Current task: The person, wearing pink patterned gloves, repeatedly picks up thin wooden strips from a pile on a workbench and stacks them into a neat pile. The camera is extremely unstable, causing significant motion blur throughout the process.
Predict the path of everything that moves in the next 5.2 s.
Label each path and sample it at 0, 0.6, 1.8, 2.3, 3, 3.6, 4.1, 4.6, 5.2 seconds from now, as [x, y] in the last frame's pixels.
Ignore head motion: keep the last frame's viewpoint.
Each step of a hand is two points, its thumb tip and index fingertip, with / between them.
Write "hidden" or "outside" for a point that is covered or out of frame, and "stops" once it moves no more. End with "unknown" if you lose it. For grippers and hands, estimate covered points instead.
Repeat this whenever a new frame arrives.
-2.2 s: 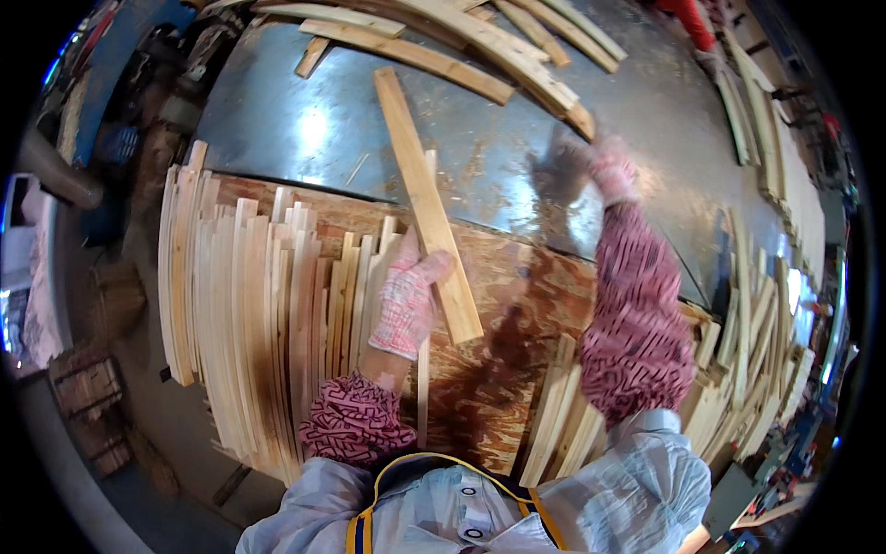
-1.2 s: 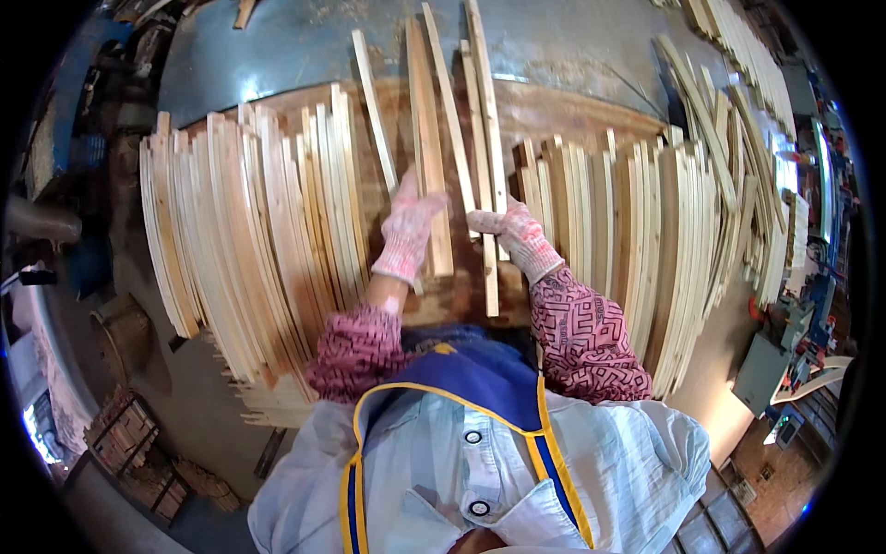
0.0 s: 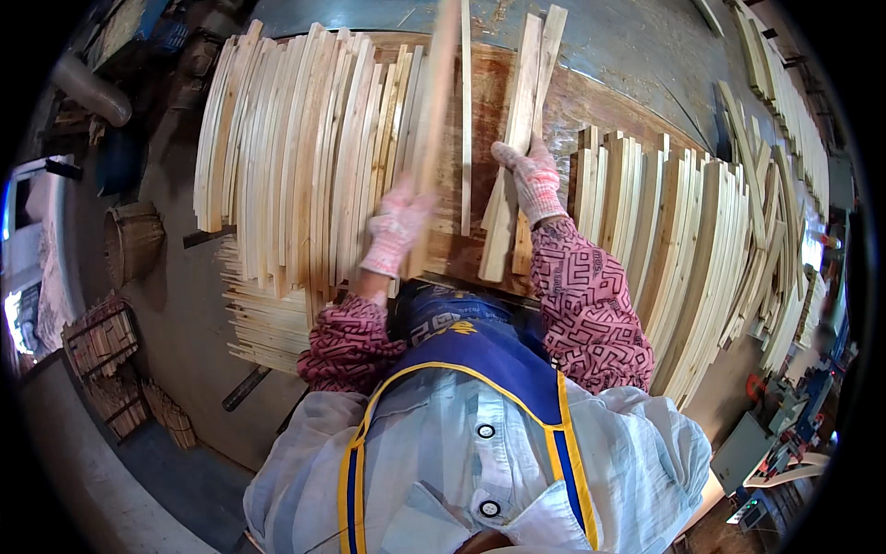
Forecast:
wide tan wooden strip: [433, 125] [328, 157] hidden hidden hidden hidden hidden hidden hidden
thin pale wooden strip: [467, 114] [467, 114] [467, 114] [467, 114] [467, 114] [467, 114] [467, 114] [461, 97] [460, 60]
long pale wooden strip: [515, 145] [514, 160] [525, 111] [539, 131] [462, 121] [462, 121] [452, 114] [446, 96] [451, 86]
knotty yellowish wooden strip: [527, 166] [527, 166] [527, 166] [527, 166] [523, 137] [537, 151] [508, 137] [469, 106] [462, 37]
left hand: [432, 203]/[418, 179] [348, 220]/[331, 185] [222, 162]/[208, 158] [226, 145]/[207, 130] [236, 173]/[223, 162] [217, 184]/[206, 159] [460, 186]/[439, 148] [485, 165]/[454, 125] [507, 70]/[473, 46]
right hand: [491, 144]/[515, 135] [514, 159]/[521, 148] [541, 199]/[559, 176] [525, 178]/[529, 161] [495, 196]/[513, 173] [528, 193]/[532, 180] [504, 183]/[505, 171] [506, 3]/outside [530, 15]/[525, 30]

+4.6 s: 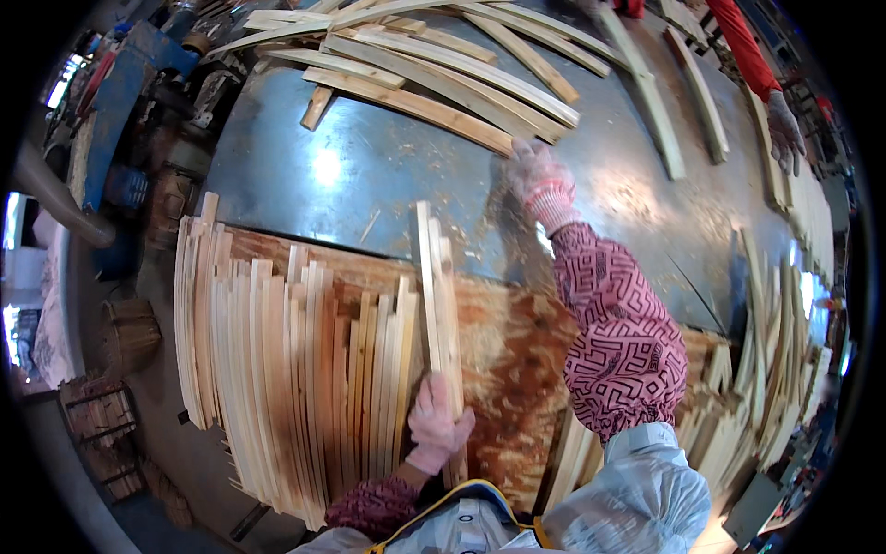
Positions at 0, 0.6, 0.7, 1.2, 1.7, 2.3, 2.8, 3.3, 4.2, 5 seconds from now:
thin pale wooden strip: [446, 325] [444, 356] stops
long pale wooden strip: [429, 312] [430, 349] stops
knotty yellowish wooden strip: [454, 339] [456, 380] stops
wide knotted wooden strip: [411, 107] [450, 190] [464, 218] [466, 246] [426, 303] [453, 402] [462, 409] [440, 477] hidden hidden
pinkish wooden strip: [471, 69] [471, 69] [471, 69] [505, 92] [474, 211] [513, 428] [525, 495] [459, 533] [208, 316] hidden
left hand: [469, 411]/[435, 374] [495, 363]/[456, 317] [494, 306]/[465, 269] [484, 285]/[485, 263] [443, 347]/[468, 308] [458, 451]/[431, 412] [461, 447]/[445, 414] [386, 442]/[424, 380] [217, 340]/[196, 330] [287, 280]/[266, 230]
right hand: [506, 181]/[517, 150] [538, 236]/[528, 244] [538, 281]/[531, 284] [529, 142]/[548, 114] [519, 291]/[537, 285] [503, 452]/[508, 435] [519, 486]/[508, 468] [500, 515]/[526, 478] [475, 364]/[487, 328] [503, 183]/[519, 161]

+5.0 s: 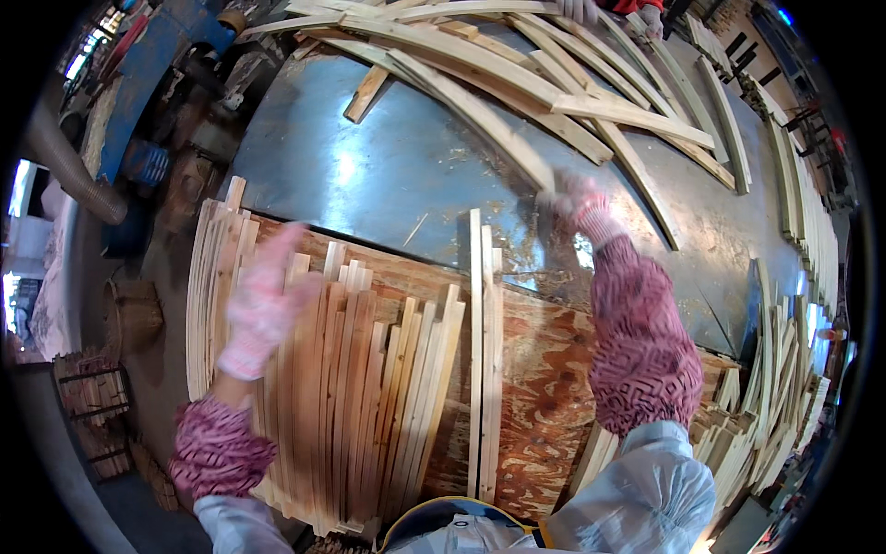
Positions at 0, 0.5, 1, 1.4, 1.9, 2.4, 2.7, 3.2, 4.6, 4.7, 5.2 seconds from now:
broad light wooden strip: [478, 115] [795, 237] [581, 188] [603, 207] [557, 290] [523, 383] [470, 403] [473, 371] [219, 490] [220, 495] [248, 486]
greyish pale wooden strip: hidden hidden [640, 176] [640, 176] [591, 152] [558, 349] [490, 384] [456, 351] [491, 396] stops
left hand: [320, 284]/[299, 229] [545, 351]/[552, 296] [556, 393]/[553, 348] [547, 319]/[530, 285] [543, 382]/[541, 354] [512, 449]/[515, 428] [467, 469]/[461, 442] [470, 425]/[435, 397] [244, 516]/[235, 495] [243, 513]/[237, 495] [229, 478]/[229, 469]
right hand: [537, 198]/[552, 177] [777, 278]/[789, 267] [662, 263]/[666, 234] [598, 241]/[590, 227] [604, 225]/[605, 220] [547, 422]/[551, 399] [491, 451]/[503, 423] [492, 416]/[496, 401] [490, 412]/[475, 386] [500, 409]/[489, 385] [549, 423]/[554, 408]

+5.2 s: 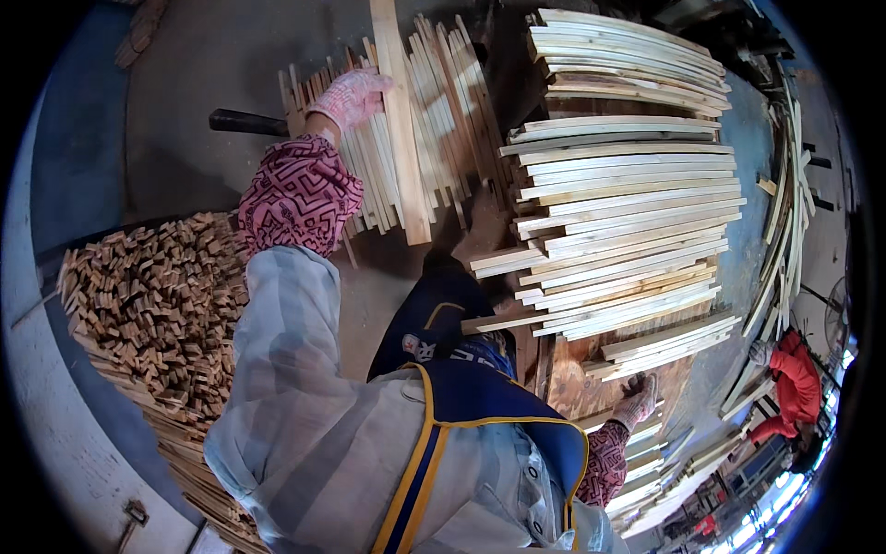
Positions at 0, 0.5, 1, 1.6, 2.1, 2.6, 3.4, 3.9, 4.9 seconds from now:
thin pale wooden strip: hidden hidden hidden [655, 349] [603, 346] [602, 342] [600, 347] [600, 347] [614, 415]
long pale wooden strip: hidden hidden hidden [662, 354] [617, 371] [614, 372] [609, 373] [610, 375] [619, 435]
knotty yellowish wooden strip: hidden hidden hidden [663, 358] [606, 344] [606, 339] [604, 345] [604, 343] [613, 412]
broad light wooden strip: [399, 111] [434, 112] hidden hidden hidden hidden hidden hidden hidden
greyish pale wooden strip: [664, 337] [664, 337] [667, 343] [670, 350] [621, 377] [620, 381] [610, 382] [611, 388] [619, 441]
left hand: [391, 77]/[393, 71] [422, 124]/[426, 119] [432, 102]/[430, 94] [569, 267]/[583, 229] [579, 376]/[594, 340] [585, 364]/[587, 347] [581, 381]/[598, 343] [586, 370]/[598, 348] [561, 387]/[574, 371]
right hand: [653, 377]/[652, 372] [640, 393]/[640, 390] [631, 391]/[636, 386] [649, 357]/[647, 357] [591, 385]/[591, 375] [587, 379]/[598, 382] [586, 380]/[597, 376] [582, 388]/[587, 379] [561, 436]/[584, 453]

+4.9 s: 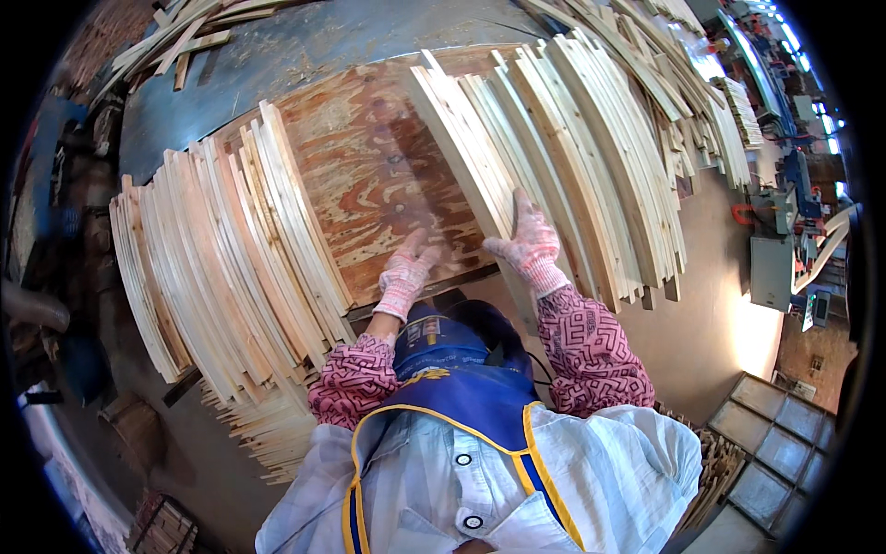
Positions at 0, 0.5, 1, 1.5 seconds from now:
knotty yellowish wooden strip: [460, 166] [492, 174] [502, 170] [475, 185]
left hand: [439, 251]/[426, 230] [512, 223]/[500, 199] [522, 191]/[490, 184] [496, 200]/[475, 195]
right hand: [493, 247]/[528, 190] [528, 225]/[556, 190] [534, 223]/[554, 192] [538, 225]/[554, 193]

